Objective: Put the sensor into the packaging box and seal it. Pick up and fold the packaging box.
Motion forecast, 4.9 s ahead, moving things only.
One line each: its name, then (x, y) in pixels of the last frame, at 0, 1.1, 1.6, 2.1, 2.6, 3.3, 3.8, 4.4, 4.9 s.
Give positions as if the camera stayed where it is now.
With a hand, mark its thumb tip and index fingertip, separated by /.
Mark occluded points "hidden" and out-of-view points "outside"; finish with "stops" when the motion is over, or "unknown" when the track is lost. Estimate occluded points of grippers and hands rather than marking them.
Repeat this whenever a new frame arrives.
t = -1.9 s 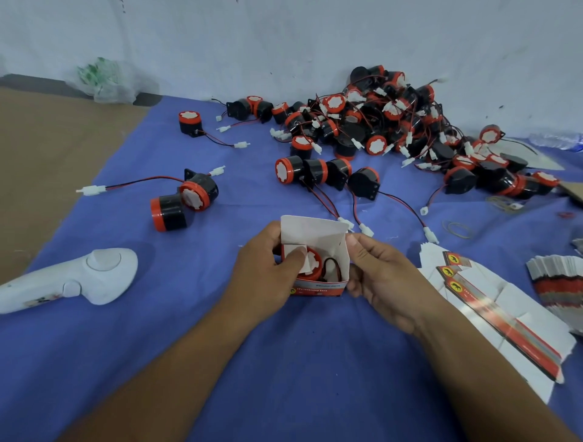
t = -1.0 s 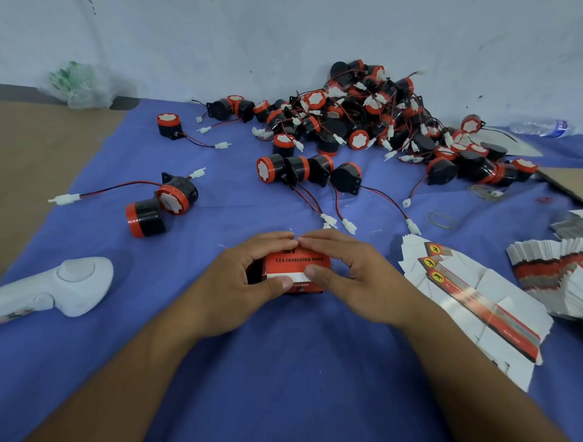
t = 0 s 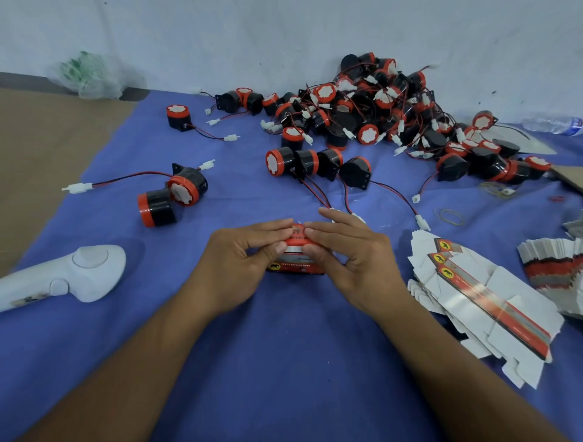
red and white packaging box: (490, 308) (490, 308) (490, 308) (490, 308) (490, 308) (426, 229) (280, 197) (271, 203) (285, 211)
left hand: (280, 245)/(294, 226) (286, 255)/(300, 227) (300, 260)/(294, 227) unknown
right hand: (310, 243)/(307, 228) (300, 274)/(302, 263) (307, 251)/(306, 227) unknown

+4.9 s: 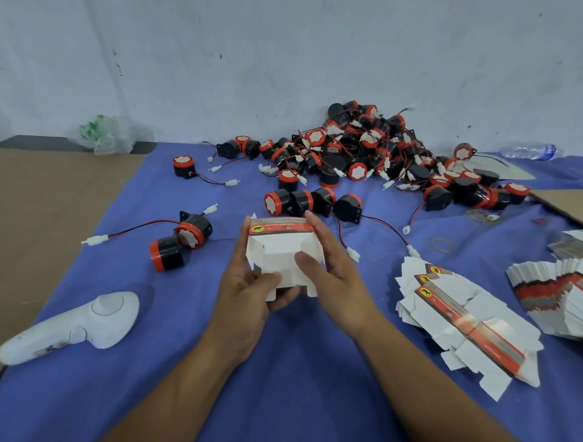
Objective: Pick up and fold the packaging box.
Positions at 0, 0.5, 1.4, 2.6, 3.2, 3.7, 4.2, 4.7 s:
red and white packaging box: (283, 252) (282, 263) (277, 275) (278, 290) (271, 273) (269, 275) (286, 271) (283, 272)
left hand: (278, 276)/(257, 218) (260, 270)/(249, 218) (259, 260)/(270, 236) (249, 268)/(265, 260) (242, 251)/(269, 249) (263, 257)/(253, 241) (307, 297)/(267, 234) (305, 289)/(281, 246)
right hand: (297, 252)/(303, 212) (299, 240)/(287, 214) (288, 271)/(283, 242) (283, 257)/(257, 262) (274, 266)/(274, 249) (282, 252)/(274, 263) (282, 254)/(293, 263) (288, 251)/(299, 241)

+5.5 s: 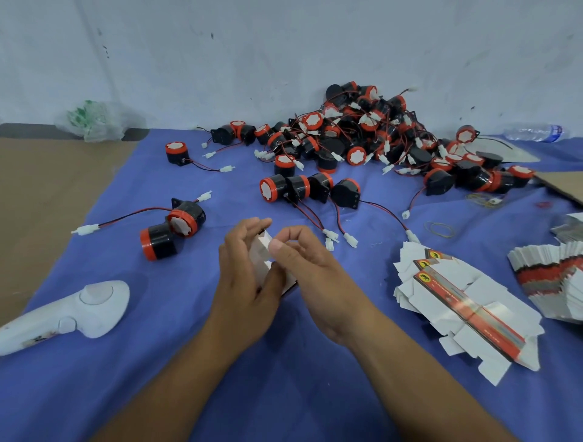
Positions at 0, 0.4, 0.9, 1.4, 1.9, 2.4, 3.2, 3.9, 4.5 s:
red and white packaging box: (268, 260) (278, 266) (278, 270) (280, 270) (285, 268) (279, 267) (287, 266) (291, 254) (281, 240)
left hand: (279, 263)/(268, 222) (279, 270)/(273, 228) (301, 293)/(275, 224) (296, 295)/(272, 229) (297, 295)/(270, 238) (300, 287)/(266, 229) (302, 290)/(272, 236) (302, 284)/(283, 222) (270, 253)/(269, 247)
right hand: (267, 248)/(270, 253) (272, 259)/(267, 233) (272, 256)/(267, 233) (282, 261)/(270, 237) (282, 258)/(272, 242) (281, 258)/(278, 224) (278, 257)/(276, 224) (284, 262)/(281, 219) (275, 281)/(271, 256)

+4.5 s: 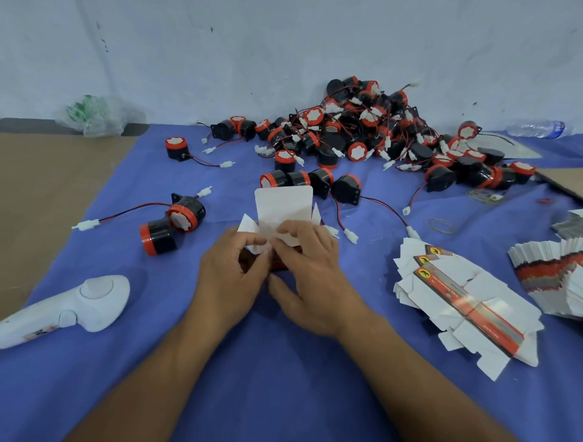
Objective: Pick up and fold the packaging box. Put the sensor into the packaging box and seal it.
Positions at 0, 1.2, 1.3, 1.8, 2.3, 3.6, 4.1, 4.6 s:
red and white packaging box: (281, 235) (289, 249) (286, 249) (290, 251) (287, 252) (284, 251) (283, 253) (283, 248)
black and red wired sensor: (298, 180) (298, 180) (292, 184) (332, 170) (304, 218) (290, 240) (286, 250) (282, 242)
left hand: (269, 248)/(269, 242) (290, 270)/(269, 247) (290, 268)/(266, 245) (288, 276)/(269, 247) (295, 277)/(273, 252) (274, 254)/(286, 265) (285, 272)/(294, 253) (282, 257)/(286, 271)
right hand: (275, 276)/(271, 251) (313, 199)/(302, 187) (296, 201)/(288, 164) (320, 186)/(334, 158) (295, 226)/(299, 220) (285, 266)/(267, 238) (285, 230)/(292, 233) (293, 226)/(288, 209)

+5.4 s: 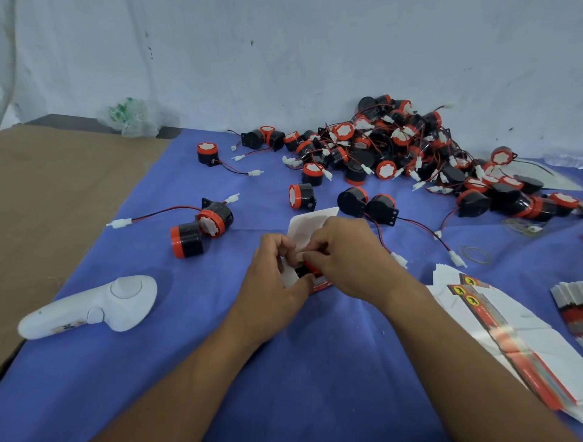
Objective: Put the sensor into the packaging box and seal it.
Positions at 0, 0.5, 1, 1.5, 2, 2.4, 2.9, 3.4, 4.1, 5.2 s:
red and white packaging box: (310, 262) (314, 267) (308, 268) (309, 267) (324, 269) (327, 271) (342, 273) (323, 278) stops
black and red wired sensor: (310, 267) (313, 268) (317, 259) (321, 251) (330, 256) (337, 260) (345, 265) (323, 272) hidden hidden
left hand: (312, 279)/(297, 256) (309, 279)/(303, 253) (318, 279)/(292, 250) (319, 279)/(292, 251) (310, 276)/(291, 248) (321, 280)/(326, 241) (330, 279)/(330, 256) (306, 272)/(312, 262) (306, 277)/(326, 254) (317, 276)/(310, 244)
right hand: (307, 252)/(313, 263) (309, 261)/(306, 258) (318, 267)/(301, 273) (329, 276)/(308, 280) (335, 281)/(330, 290) (330, 273)/(331, 260) (399, 234)/(402, 244) (329, 272)/(323, 248) (335, 291)/(321, 259) (324, 261)/(310, 249)

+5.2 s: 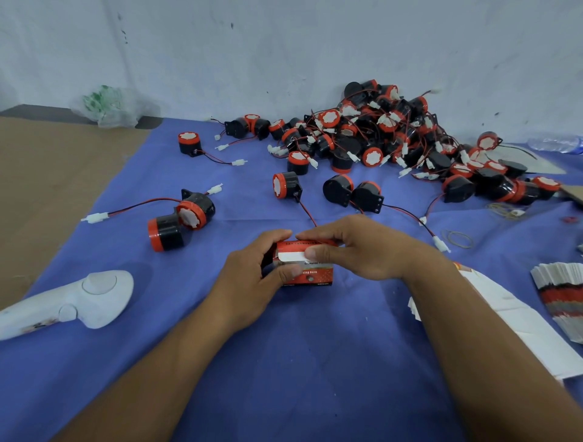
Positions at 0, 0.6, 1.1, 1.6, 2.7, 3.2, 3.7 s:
left hand: (299, 265)/(292, 233) (283, 250)/(288, 225) (278, 256)/(291, 236) (278, 271)/(284, 266) (283, 271)/(296, 251) (288, 268)/(297, 255) (290, 272)/(300, 243)
right hand: (306, 250)/(292, 238) (304, 248)/(286, 235) (305, 261)/(293, 255) (302, 270)/(290, 242) (312, 272)/(302, 260) (311, 265)/(305, 260) (315, 264)/(316, 259)

